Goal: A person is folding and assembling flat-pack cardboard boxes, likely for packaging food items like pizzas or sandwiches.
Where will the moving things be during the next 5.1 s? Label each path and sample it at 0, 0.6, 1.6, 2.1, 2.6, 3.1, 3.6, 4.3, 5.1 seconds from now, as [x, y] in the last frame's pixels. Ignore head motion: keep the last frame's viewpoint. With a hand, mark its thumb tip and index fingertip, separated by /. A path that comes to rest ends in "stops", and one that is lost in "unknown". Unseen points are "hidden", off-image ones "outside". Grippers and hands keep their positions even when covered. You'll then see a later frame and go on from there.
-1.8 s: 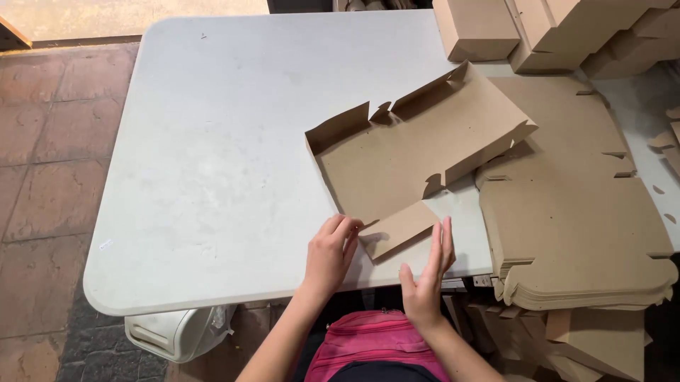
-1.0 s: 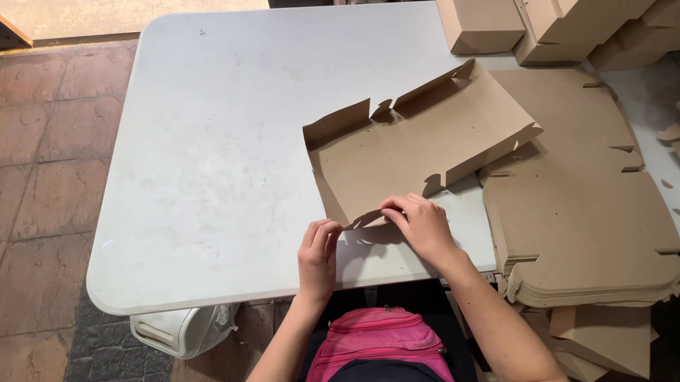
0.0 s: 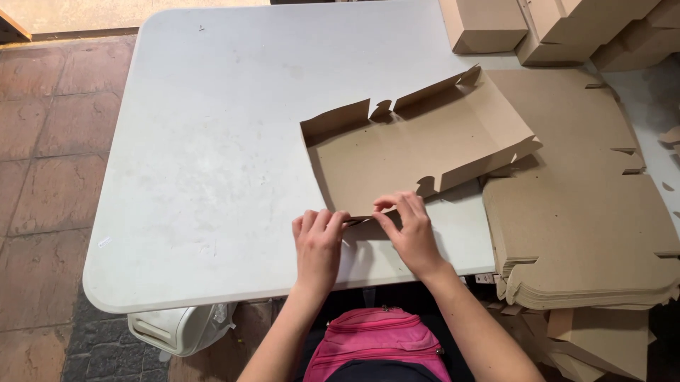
brown cardboard box with hinged lid: [409, 149] [312, 171] [310, 177] [307, 176] [307, 174] [388, 177] [523, 186] [446, 181] [414, 158]
left hand: [344, 222]/[346, 220] [360, 222]/[360, 198] [386, 210]/[377, 217] [382, 215]/[378, 218] [380, 221]/[377, 221] [395, 263]/[407, 270] [402, 193]/[415, 171] [343, 232]/[342, 233] [311, 219]/[310, 220]
right hand: [374, 214]/[379, 207] [423, 210]/[434, 190] [408, 225]/[412, 222] [396, 223]/[399, 222] [394, 225]/[404, 218] [526, 187]/[523, 143] [437, 259]/[437, 245] [389, 225]/[390, 221] [361, 197]/[368, 200]

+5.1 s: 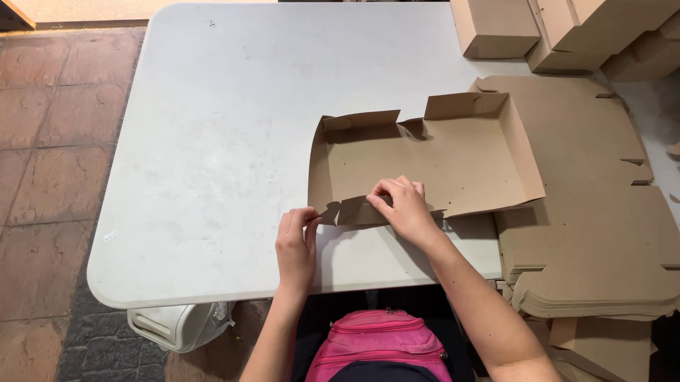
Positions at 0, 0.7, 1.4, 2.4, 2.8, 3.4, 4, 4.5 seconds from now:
brown cardboard box with hinged lid: [423, 161] [428, 165] [432, 165] [415, 160] [416, 161] [408, 147] [395, 145] [395, 145]
left hand: [317, 220]/[316, 220] [333, 222]/[335, 226] [351, 215]/[344, 217] [378, 214]/[367, 209] [377, 214]/[366, 217] [376, 210]/[367, 215] [371, 214]/[363, 212] [293, 187]/[295, 165]
right hand: [368, 199]/[375, 202] [359, 210]/[367, 219] [358, 213]/[373, 210] [420, 237]/[432, 221] [427, 223]/[429, 217] [400, 214]/[400, 212] [394, 211]/[390, 204] [449, 179]/[437, 195]

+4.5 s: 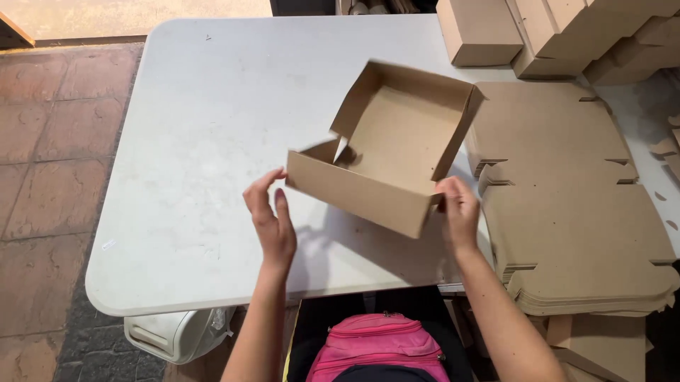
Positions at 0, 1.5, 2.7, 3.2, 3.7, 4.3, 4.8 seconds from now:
brown cardboard box with hinged lid: [388, 151] [365, 154] [388, 160] [388, 162] [391, 162] [376, 155] [375, 154]
left hand: [289, 193]/[290, 172] [340, 196]/[338, 189] [337, 225]/[349, 214] [334, 221]/[344, 211] [338, 218]/[344, 218] [325, 214]/[339, 205] [316, 205]/[328, 192]
right hand: [441, 182]/[430, 198] [378, 201]/[380, 199] [364, 225]/[374, 221] [363, 231]/[373, 223] [360, 227]/[370, 223] [371, 226]/[368, 218] [372, 224]/[377, 219]

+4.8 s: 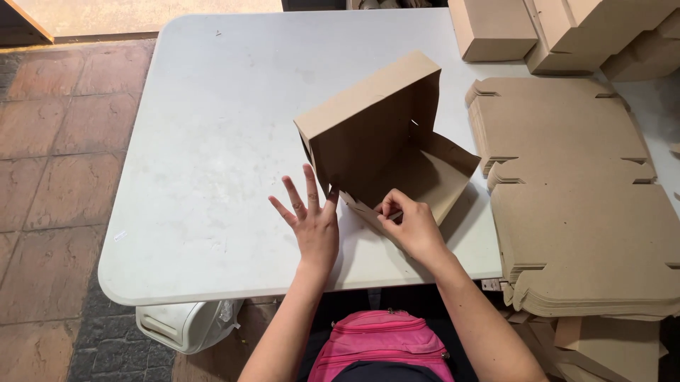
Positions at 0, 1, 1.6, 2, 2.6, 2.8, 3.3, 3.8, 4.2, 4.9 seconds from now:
brown cardboard box with hinged lid: [385, 151] [413, 159] [423, 168] [422, 165] [425, 170] [437, 199] [435, 216] [432, 214] [426, 215] [405, 216]
left hand: [324, 200]/[337, 188] [355, 196]/[363, 196] [356, 196]/[363, 197] [368, 212]/[359, 209] [358, 173]/[349, 120] [343, 199]/[366, 164] [377, 259]/[395, 239] [375, 253]/[401, 241] [395, 269]/[389, 236] [369, 240]/[351, 194]
right hand: [381, 221]/[386, 216] [372, 207]/[376, 201] [368, 211]/[377, 203] [369, 216]/[372, 204] [496, 144]/[507, 96] [502, 187]/[516, 136] [487, 232]/[506, 208] [490, 233]/[495, 209] [502, 241]/[485, 203] [444, 222]/[448, 183]

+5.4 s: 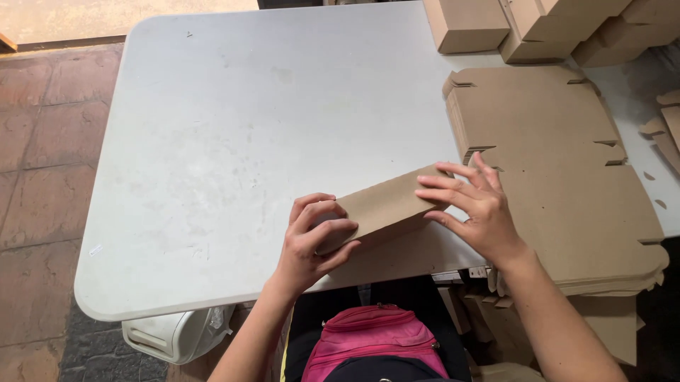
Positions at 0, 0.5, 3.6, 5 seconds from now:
brown cardboard box with hinged lid: [388, 210] [378, 194] [477, 5] [477, 5]
bunch of square flat cardboard blanks: hidden outside outside [368, 207]
left hand: [362, 241]/[355, 226] [323, 218]/[260, 173] [333, 247]/[319, 220] [269, 269]/[238, 245]
right hand: [422, 214]/[418, 195] [433, 217]/[432, 184] outside [461, 218]/[471, 185]

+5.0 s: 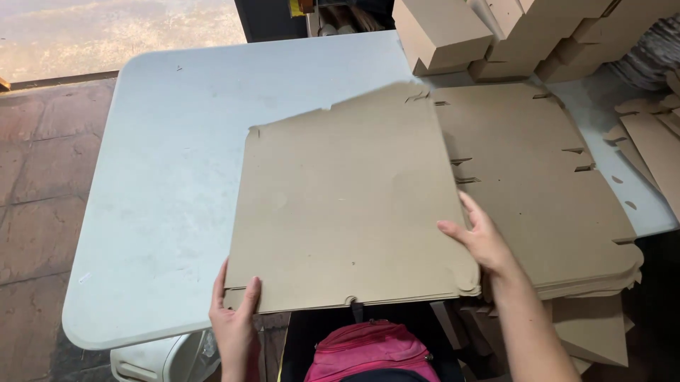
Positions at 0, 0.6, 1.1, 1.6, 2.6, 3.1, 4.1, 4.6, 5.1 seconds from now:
bunch of square flat cardboard blanks: [348, 207] [522, 191] stops
single square flat cardboard blank: hidden hidden [524, 191] [525, 193] [472, 186] [301, 207] [304, 186] stops
left hand: [261, 279]/[230, 258] [451, 268]/[429, 230] [469, 274]/[468, 265] [473, 261]/[464, 259] [392, 230]/[393, 226] [301, 266]/[317, 249] [316, 254]/[316, 258] [286, 268]/[291, 256] [300, 261]/[304, 258]
right hand: [443, 222]/[451, 192] [621, 221]/[630, 197] [562, 232]/[580, 206] [514, 296]/[509, 248] [528, 242]/[519, 235] [455, 184]/[443, 166] [371, 239]/[369, 242] [376, 258]/[370, 250] [363, 251]/[354, 251]

